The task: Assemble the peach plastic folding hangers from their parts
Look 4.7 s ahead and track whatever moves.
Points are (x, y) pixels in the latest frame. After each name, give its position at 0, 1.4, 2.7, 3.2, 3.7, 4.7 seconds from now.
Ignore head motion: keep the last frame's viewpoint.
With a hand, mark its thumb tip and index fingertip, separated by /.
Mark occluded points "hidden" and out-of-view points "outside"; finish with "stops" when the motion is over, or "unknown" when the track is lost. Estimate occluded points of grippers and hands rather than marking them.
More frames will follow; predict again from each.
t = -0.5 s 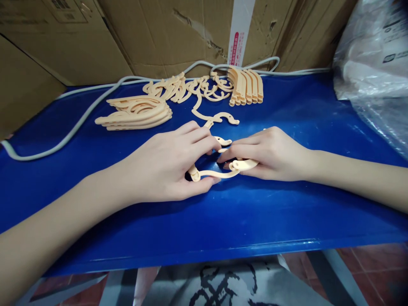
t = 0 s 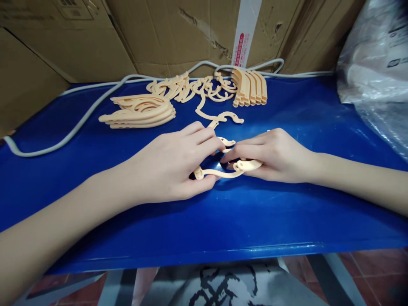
left hand: (216, 172)/(219, 158) (228, 179)/(227, 154) (231, 180)/(229, 151) stops

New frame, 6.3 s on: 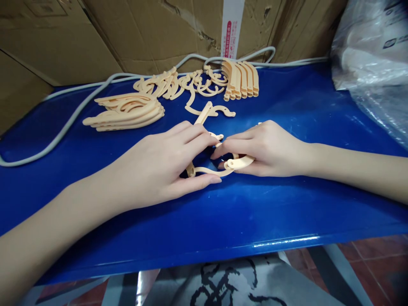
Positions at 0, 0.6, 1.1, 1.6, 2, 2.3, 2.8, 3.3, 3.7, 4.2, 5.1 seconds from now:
left hand: (221, 179)/(217, 149) (220, 180)/(216, 147) (218, 177)/(216, 146) (218, 175)/(217, 149) (219, 175)/(218, 150) (218, 175)/(219, 147) (219, 177)/(218, 147) (213, 175)/(216, 148) stops
right hand: (225, 169)/(217, 159) (226, 168)/(216, 158) (225, 167)/(214, 159) (223, 177)/(217, 160) (222, 175)/(217, 160) (224, 172)/(216, 159) (224, 169)/(216, 158) stops

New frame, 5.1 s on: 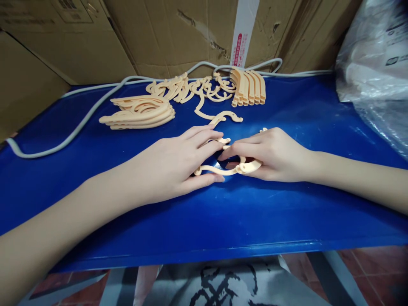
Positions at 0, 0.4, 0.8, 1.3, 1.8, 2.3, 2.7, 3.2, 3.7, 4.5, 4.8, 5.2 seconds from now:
peach curved hanger arm: (254, 166) (254, 165) (254, 164) (254, 166) (254, 165) (254, 165) (254, 165) (254, 165) (255, 165) (264, 172) (268, 177) (265, 174)
left hand: (224, 177)/(223, 149) (225, 176)/(224, 150) (222, 176)/(224, 149) (223, 176)/(224, 150) (223, 175)/(224, 150) (224, 175)/(223, 150) (222, 175)/(224, 149) (223, 176)/(225, 151) (214, 171)/(224, 147) (222, 175)/(223, 142) (226, 181)/(222, 143) (221, 177)/(222, 142)
right hand: (233, 169)/(221, 160) (232, 169)/(223, 160) (232, 169)/(223, 160) (232, 169)/(223, 160) (232, 169)/(223, 159) (232, 170)/(222, 159) (232, 170)/(222, 159) (233, 171)/(224, 161) (233, 175)/(225, 162) (235, 189)/(241, 172) (237, 194)/(247, 175) (235, 190)/(242, 173)

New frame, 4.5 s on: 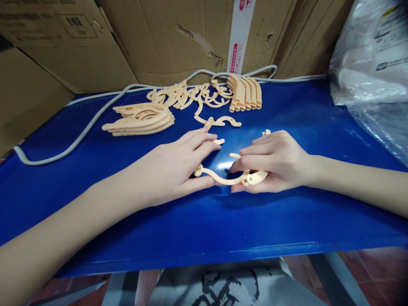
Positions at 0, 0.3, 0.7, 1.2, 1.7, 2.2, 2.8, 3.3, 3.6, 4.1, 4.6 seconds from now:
peach hanger hook with one arm attached: (200, 171) (201, 172) (200, 171) (199, 172) (198, 173) (199, 172) (199, 173) (198, 173) (198, 172) (202, 171) (219, 165)
peach curved hanger arm: (260, 176) (264, 181) (261, 178) (250, 168) (247, 166) (246, 163) (246, 164) (245, 164) (245, 165) (252, 164) (247, 147)
right hand: (232, 193)/(238, 176) (234, 197)/(244, 179) (232, 194)/(239, 177) (232, 175)/(226, 169) (232, 170)/(227, 167) (233, 168)/(225, 165) (233, 168)/(220, 162) (233, 169)/(225, 166) (232, 171)/(221, 163) (231, 167)/(252, 170) (234, 147)/(254, 155)

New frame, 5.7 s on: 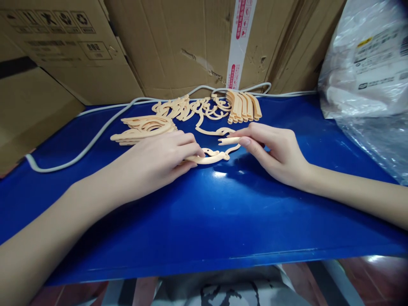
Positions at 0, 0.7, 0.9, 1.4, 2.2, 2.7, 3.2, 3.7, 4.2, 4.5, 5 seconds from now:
peach hanger hook with one arm attached: (215, 157) (212, 145) (220, 156) (211, 186) (210, 172) (201, 157) (199, 167) (204, 165) (234, 137) (219, 125) (206, 154)
peach curved hanger arm: (238, 139) (247, 134) (248, 135) (242, 170) (248, 159) (249, 158) (238, 159) (238, 159) (250, 145) (246, 143) (237, 159)
left hand: (196, 159)/(201, 161) (188, 142)/(192, 147) (193, 152)/(203, 153) (201, 149)/(211, 146) (212, 177)/(207, 173) (207, 163)/(208, 159) (217, 152)/(204, 169) (222, 148)/(225, 156) (251, 115)/(265, 122) (231, 103)/(248, 110) (221, 130)/(233, 138)
right hand: (240, 142)/(225, 142) (237, 140)/(237, 141) (238, 142)/(242, 150) (231, 180)/(232, 178) (230, 166)/(240, 162) (232, 168)/(224, 143) (230, 168)/(223, 160) (229, 168)/(225, 161) (240, 153)/(240, 143) (239, 151)/(248, 154) (230, 167)/(240, 170)

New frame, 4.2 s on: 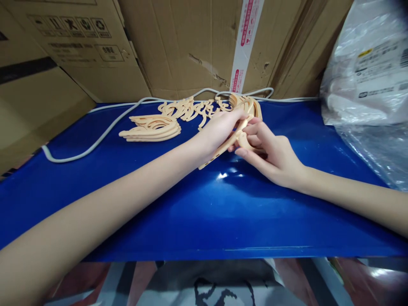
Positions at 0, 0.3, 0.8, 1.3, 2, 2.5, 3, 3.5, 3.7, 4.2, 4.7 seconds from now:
peach hanger hook with one arm attached: (233, 138) (220, 127) (206, 152) (213, 163) (212, 162) (213, 161) (212, 165) stops
peach curved hanger arm: (247, 145) (243, 143) (235, 158) (237, 165) (238, 159) (238, 158) (236, 159) (235, 163) stops
left hand: (250, 118)/(263, 125) (232, 106)/(247, 114) (220, 131)/(231, 138) (226, 149)/(239, 147) (231, 147)/(238, 149) (227, 146)/(238, 148) (228, 152)/(229, 158) (227, 155)/(228, 161) (227, 151)/(231, 155) stops
right hand: (237, 152)/(238, 143) (237, 150)/(245, 154) (228, 165)/(237, 168) (229, 172)/(225, 170) (228, 165)/(231, 165) (228, 163)/(232, 165) (230, 163)/(229, 162) (229, 168)/(227, 164) stops

